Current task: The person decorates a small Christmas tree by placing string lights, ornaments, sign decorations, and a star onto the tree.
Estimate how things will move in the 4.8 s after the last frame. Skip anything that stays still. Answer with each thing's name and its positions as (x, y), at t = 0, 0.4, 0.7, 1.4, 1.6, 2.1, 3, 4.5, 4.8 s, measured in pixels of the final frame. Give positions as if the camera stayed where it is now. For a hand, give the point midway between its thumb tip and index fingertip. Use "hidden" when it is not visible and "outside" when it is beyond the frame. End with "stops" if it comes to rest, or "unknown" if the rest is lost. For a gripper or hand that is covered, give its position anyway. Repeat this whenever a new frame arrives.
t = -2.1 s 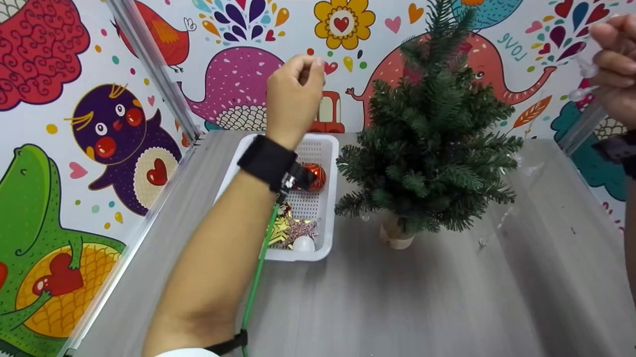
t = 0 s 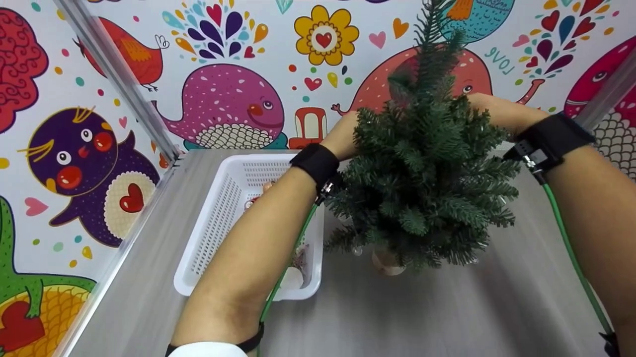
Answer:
clear string lights: (503, 202) (512, 145) (507, 140) (527, 153) (524, 140) (514, 150) (436, 74) (398, 27) (389, 1)
left hand: (383, 138) (362, 140) (359, 142) (351, 146) (352, 147) (357, 136) (349, 125) (347, 74) (337, 51)

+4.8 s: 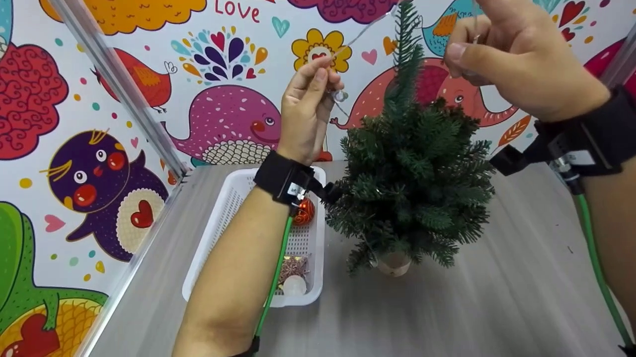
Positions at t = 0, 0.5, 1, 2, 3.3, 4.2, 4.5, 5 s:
clear string lights: (370, 26) (391, 85) (383, 165) (401, 243) (413, 224) stops
left hand: (327, 70) (316, 105) (310, 161) (332, 214) (359, 213) (368, 216) (367, 215) (349, 210)
right hand: (456, 22) (445, 106) (488, 149) (540, 232) (490, 109) (448, 90) (446, 89) (476, 93)

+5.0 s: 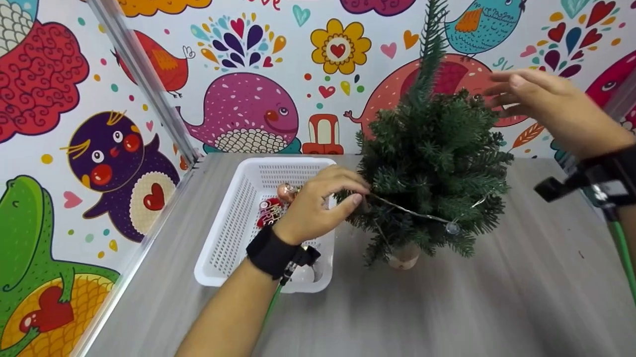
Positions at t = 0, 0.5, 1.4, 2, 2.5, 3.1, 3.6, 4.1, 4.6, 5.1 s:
large red bauble with gold swirls: (310, 199) (310, 199) (310, 199) (315, 203) (317, 210) (312, 188) (351, 229) (427, 314) (424, 311) (431, 318)
left hand: (363, 202) (312, 230) (317, 185) (318, 207) (319, 214) (316, 189) (365, 228) (446, 332) (443, 333) (448, 337)
right hand: (499, 90) (503, 247) (483, 281) (466, 292) (460, 294) (455, 297) (442, 296) (435, 276) (421, 288) (443, 279)

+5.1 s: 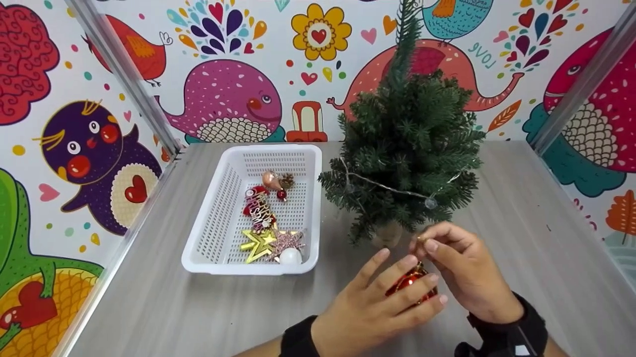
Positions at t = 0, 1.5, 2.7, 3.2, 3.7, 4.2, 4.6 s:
large red bauble with gold swirls: (411, 286) (406, 250) (401, 250) stops
left hand: (428, 303) (403, 217) (398, 213) (391, 219) (364, 279) (310, 197) (270, 147)
right hand: (422, 250) (410, 215) (410, 214) (419, 216) (383, 326) (362, 330) (363, 324)

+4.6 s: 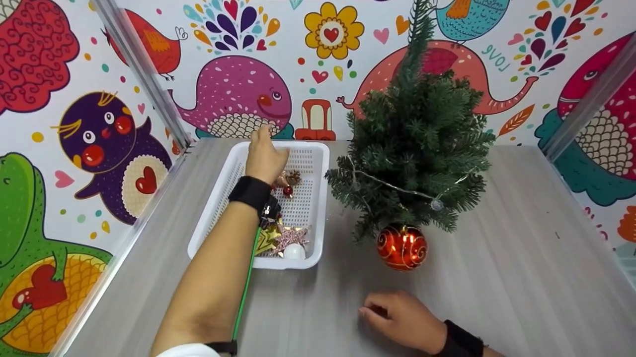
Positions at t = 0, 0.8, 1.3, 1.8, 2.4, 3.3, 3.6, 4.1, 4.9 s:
rose-gold teardrop ornament: (281, 179) (286, 174) (287, 173) (285, 147) (379, 258) (401, 288) (402, 306) (413, 298) (444, 229)
left hand: (278, 143) (285, 181) (287, 181) (295, 148) (401, 262) (422, 293) (410, 284) (420, 279) (457, 185)
right hand: (364, 322) (362, 325) (362, 325) (359, 332) (406, 293) (422, 278) (413, 286) (424, 280) (465, 199)

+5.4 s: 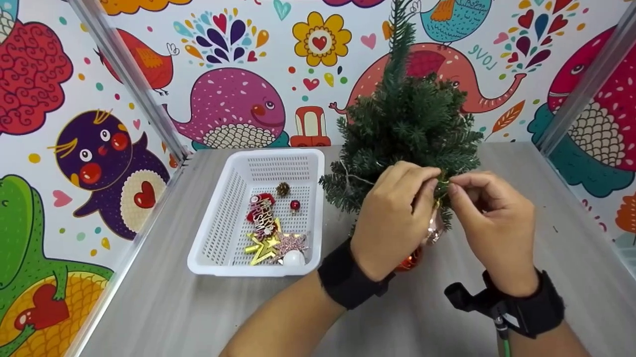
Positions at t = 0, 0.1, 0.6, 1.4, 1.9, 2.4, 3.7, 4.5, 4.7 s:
left hand: (437, 180) (435, 181) (434, 186) (408, 210) (389, 281) (331, 223) (302, 249) (303, 240) (304, 234)
right hand: (451, 191) (450, 193) (449, 194) (457, 216) (378, 317) (361, 326) (358, 330) stops

